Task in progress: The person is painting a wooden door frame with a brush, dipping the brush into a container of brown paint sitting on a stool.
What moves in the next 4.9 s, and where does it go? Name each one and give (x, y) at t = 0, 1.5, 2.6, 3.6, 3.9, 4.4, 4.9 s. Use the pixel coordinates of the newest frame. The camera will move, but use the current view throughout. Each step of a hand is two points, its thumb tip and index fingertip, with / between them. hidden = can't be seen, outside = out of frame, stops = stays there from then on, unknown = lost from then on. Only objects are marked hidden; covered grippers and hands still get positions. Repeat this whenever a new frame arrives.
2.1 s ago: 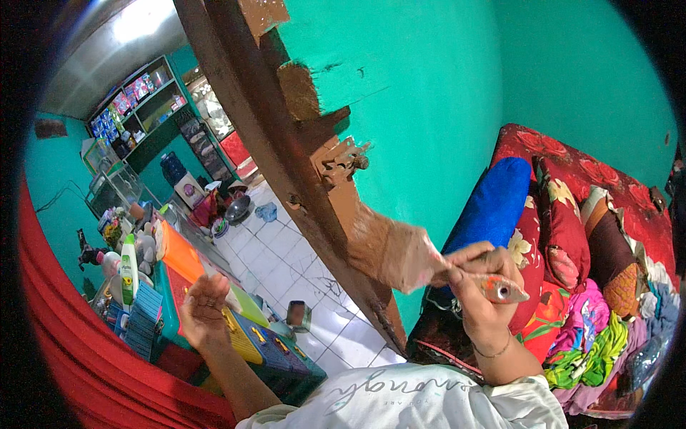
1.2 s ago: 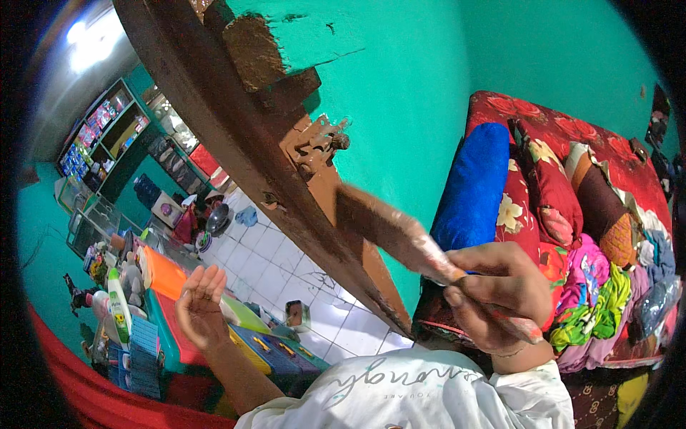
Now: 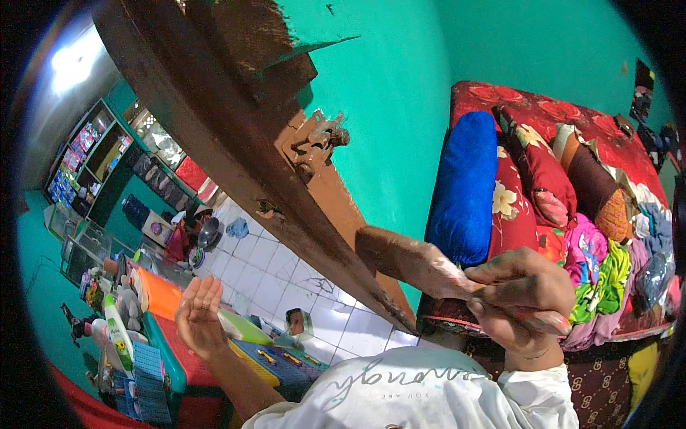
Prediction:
wide paintbrush with brown paint: (442, 276) (451, 260) (460, 279) (424, 231) (420, 286) (412, 277) (399, 266)
left hand: (183, 304)/(196, 279) (181, 307)/(196, 284) (192, 296)/(207, 275) (194, 298)/(207, 278) (195, 303)/(208, 284) (196, 318)/(208, 297) (214, 340)/(226, 320)
right hand: (471, 309)/(487, 294) (476, 307)/(506, 296) (500, 324)/(527, 311) (456, 296)/(492, 280) (452, 353)/(487, 342) (449, 335)/(484, 320) (441, 318)/(449, 298)

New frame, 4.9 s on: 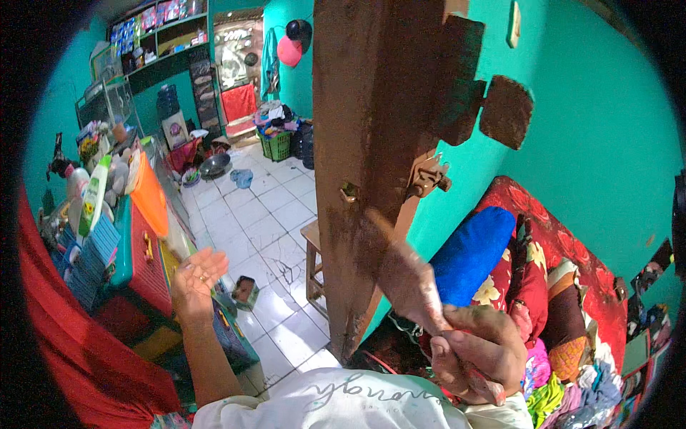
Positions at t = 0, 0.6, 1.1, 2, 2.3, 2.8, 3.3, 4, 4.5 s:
wide paintbrush with brown paint: (420, 295) (376, 327) (382, 321) (413, 331) (423, 324) (422, 321) (435, 348) (475, 350) (486, 359)
left hand: (187, 262)/(207, 251) (195, 278)/(217, 262) (189, 286)/(207, 270) (202, 262)/(223, 249) (209, 255)/(230, 243) (211, 257)/(230, 245) (195, 274)/(215, 258) (188, 220)/(217, 207) (266, 197)/(294, 205)
right hand: (426, 349)/(448, 334) (391, 350)/(390, 339) (408, 368)/(399, 355) (428, 351)/(436, 347) (434, 352)/(444, 342) (433, 351)/(446, 342) (456, 350)/(460, 349) (498, 357)/(505, 357) (515, 371)/(517, 374)

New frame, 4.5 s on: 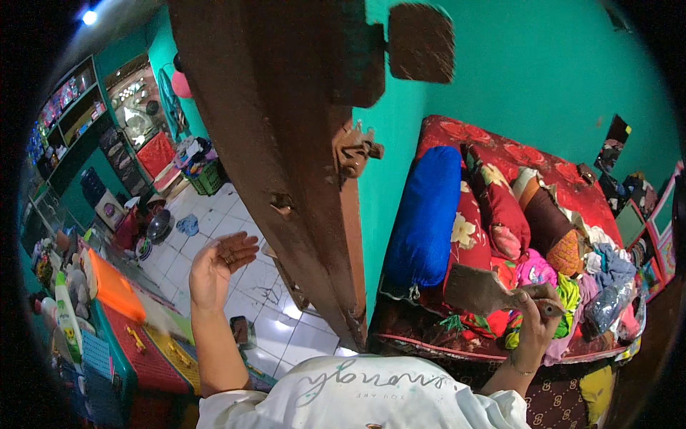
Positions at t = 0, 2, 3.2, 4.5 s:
wide paintbrush with brown paint: (493, 295) (516, 260) (509, 208) (328, 364)
right hand: (526, 294)/(529, 296) (547, 258)/(547, 259) (544, 187)/(544, 188) (341, 359)/(333, 349)

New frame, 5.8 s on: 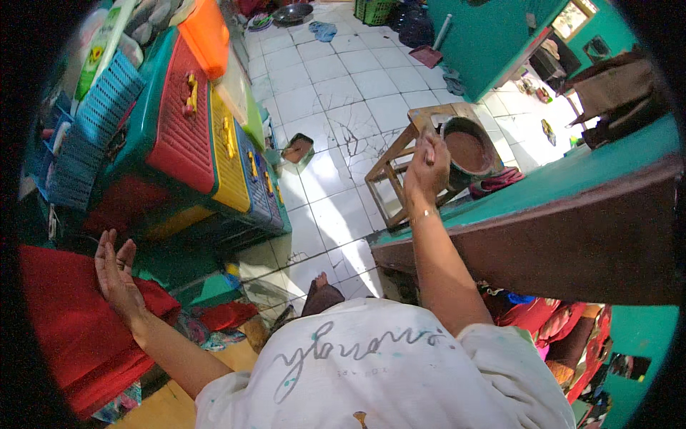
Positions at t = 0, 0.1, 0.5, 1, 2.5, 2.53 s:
wide paintbrush with brown paint: (431, 139) (440, 135) (451, 134) (445, 137) (458, 160) (461, 158)
left hand: (103, 251)/(105, 233) (104, 254)/(103, 236) (105, 304)/(95, 268) (103, 286)/(101, 271) (110, 250)/(113, 235) (110, 247)/(113, 232)
right hand: (424, 146)/(430, 139) (434, 135)/(439, 128) (443, 116)/(452, 116) (445, 119)/(446, 122) (459, 149)/(457, 153) (460, 147)/(458, 153)

